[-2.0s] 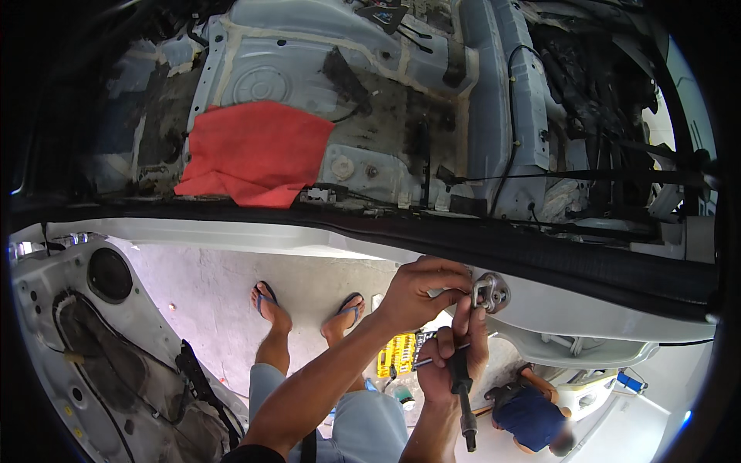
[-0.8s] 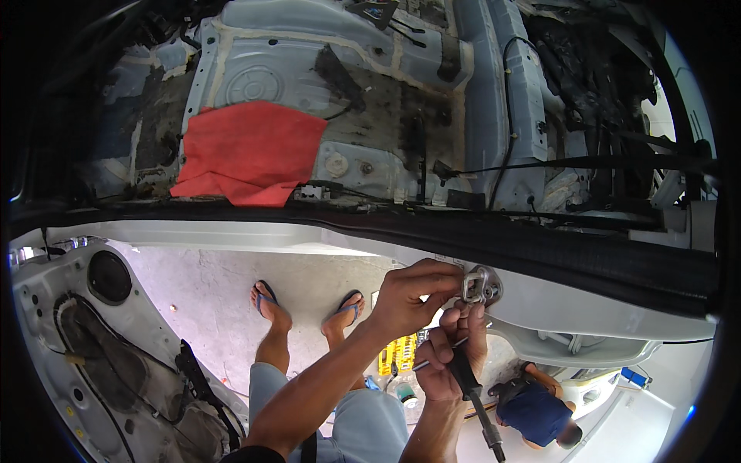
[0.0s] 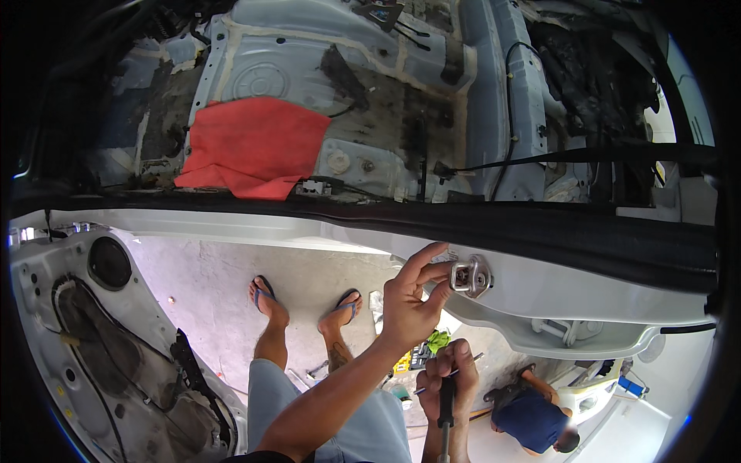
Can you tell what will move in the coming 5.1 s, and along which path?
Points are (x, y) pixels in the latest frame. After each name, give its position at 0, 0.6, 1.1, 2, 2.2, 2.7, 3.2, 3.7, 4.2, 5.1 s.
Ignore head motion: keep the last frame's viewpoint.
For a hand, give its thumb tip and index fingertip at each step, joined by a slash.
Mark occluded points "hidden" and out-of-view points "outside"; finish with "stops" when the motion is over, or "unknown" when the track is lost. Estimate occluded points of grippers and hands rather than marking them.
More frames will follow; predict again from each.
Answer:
T-handle socket wrench with black grip: (446, 412) (452, 419) (460, 417) (476, 371) (483, 363) (475, 365) (478, 365) (482, 361) stops
left hand: (454, 283)/(451, 253) (454, 280)/(454, 259) (455, 282)/(452, 255) (452, 284)/(463, 255) (456, 283)/(463, 259) (452, 286)/(464, 272) stops
right hand: (467, 344)/(455, 354) (471, 345)/(461, 357) (477, 343)/(468, 354) (483, 295)/(455, 281) (485, 292)/(464, 282) stops

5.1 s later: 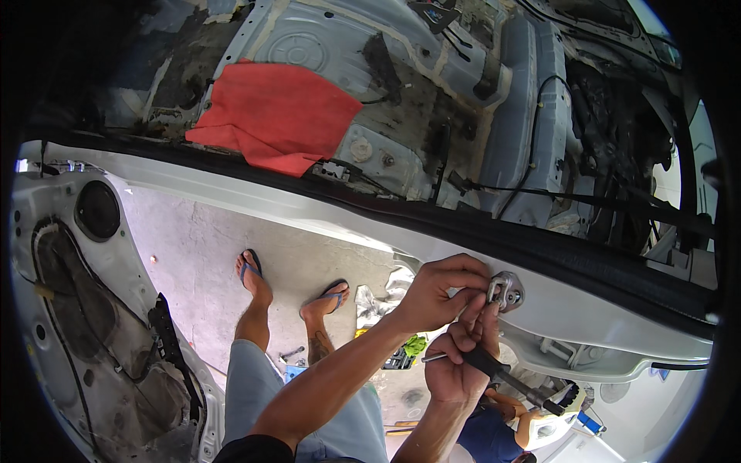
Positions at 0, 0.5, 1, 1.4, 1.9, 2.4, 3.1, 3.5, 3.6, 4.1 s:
T-handle socket wrench with black grip: (496, 369) (493, 368) (454, 388) (411, 363) (384, 297) (385, 278) (389, 262) (401, 264) (409, 263) (385, 263)
left hand: (469, 294)/(487, 285) (469, 293)/(482, 270) (470, 292)/(470, 265) (418, 310)/(428, 285) (432, 281)/(429, 287) (438, 274)/(432, 277) (427, 268)/(401, 276) (428, 273)/(409, 281) (431, 271)/(412, 280) (430, 277)/(410, 278)
right hand: (498, 311)/(490, 297) (497, 311)/(488, 297) (472, 337)/(459, 336) (434, 369)/(419, 375) (370, 328)/(355, 307) (361, 277)/(367, 280) (405, 238)/(389, 240) (409, 263)/(385, 247) (423, 273)/(406, 256) (397, 256)/(372, 249)

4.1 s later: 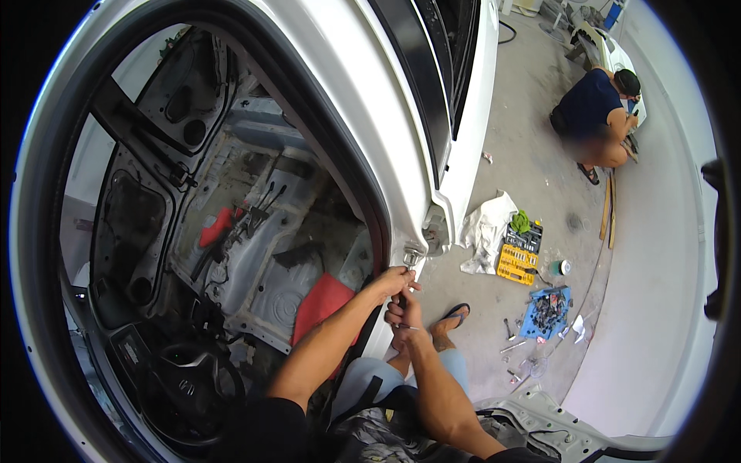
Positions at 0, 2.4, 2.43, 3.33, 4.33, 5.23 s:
right hand: (399, 290)/(398, 298) (405, 322)/(395, 321) (406, 322)/(403, 322) (406, 325)/(391, 325) (400, 324)/(402, 330) (414, 320)/(399, 319)

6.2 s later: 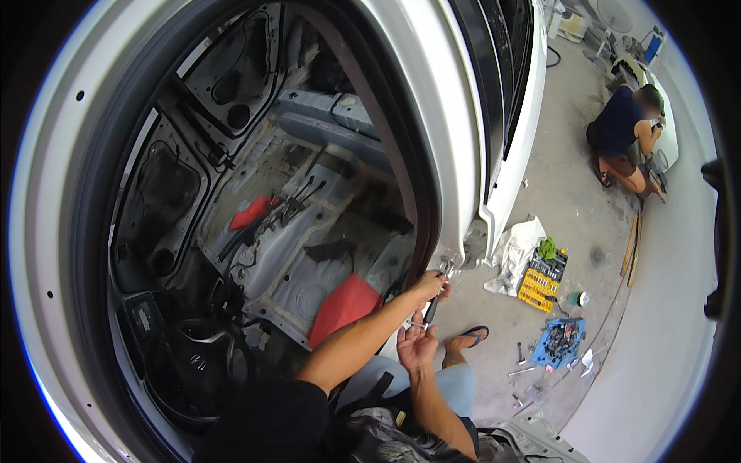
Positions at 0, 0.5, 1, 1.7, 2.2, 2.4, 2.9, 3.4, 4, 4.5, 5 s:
left hand: (444, 276)/(449, 280) (444, 269)/(446, 271) (443, 272)/(444, 268) (441, 268)/(437, 265) (440, 288)/(438, 264) (440, 287)/(440, 264) (439, 283)/(438, 265) (442, 280)/(444, 282) (398, 293)/(420, 302) (441, 337)/(440, 335) (449, 348)/(448, 343)
right hand: (417, 327)/(418, 325) (435, 321)/(419, 319) (430, 323)/(411, 317) (432, 320)/(420, 317) (420, 323)/(424, 322) (415, 326)/(419, 322) (437, 326)/(416, 324) (411, 331)/(428, 316) (422, 317)/(423, 309) (429, 288)/(423, 299) (437, 294)/(423, 300)

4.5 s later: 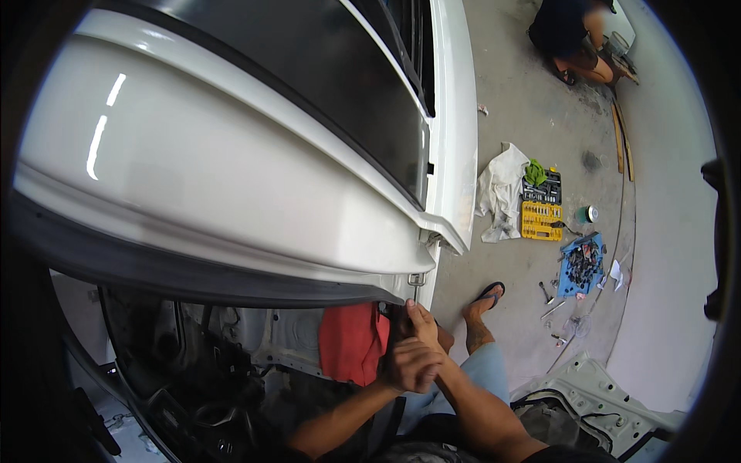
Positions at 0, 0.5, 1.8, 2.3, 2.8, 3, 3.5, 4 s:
T-handle socket wrench with black grip: (413, 315) (420, 318) (409, 317) (418, 319) (407, 329) (405, 318) (404, 323) (405, 328)
left hand: (437, 371)/(437, 360) (454, 368)/(451, 362) (407, 346)/(413, 339) (419, 352)/(403, 332) (406, 358)/(376, 349) (413, 345)/(406, 332) (414, 347)/(401, 330) (408, 353)/(394, 338)
right hand: (409, 299)/(408, 314) (421, 303)/(409, 314) (415, 285)/(406, 295) (416, 270)/(416, 294) (405, 278)/(412, 287) (396, 284)/(400, 294) (393, 293)/(398, 299) (392, 291)/(396, 300)

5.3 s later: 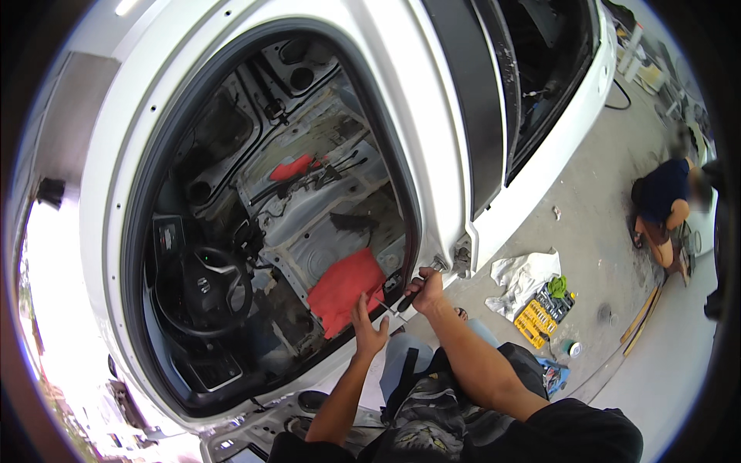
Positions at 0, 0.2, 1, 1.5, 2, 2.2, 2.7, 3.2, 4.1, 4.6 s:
left hand: (386, 311)/(383, 292) (403, 314)/(406, 294) (399, 304)/(405, 322) (391, 312)/(390, 288) (388, 299)/(412, 316) (405, 310)/(414, 294) (387, 298)/(403, 328) (400, 312)/(397, 289) (393, 295)/(405, 322) (403, 299)/(405, 294)
right hand: (421, 267)/(419, 274) (422, 269)/(423, 274) (439, 272)/(421, 279) (434, 271)/(420, 273) (438, 270)/(423, 271) (440, 271)/(425, 271) (433, 273)/(428, 271) (442, 270)/(427, 269) (429, 273)/(421, 275) (438, 273)/(421, 282)

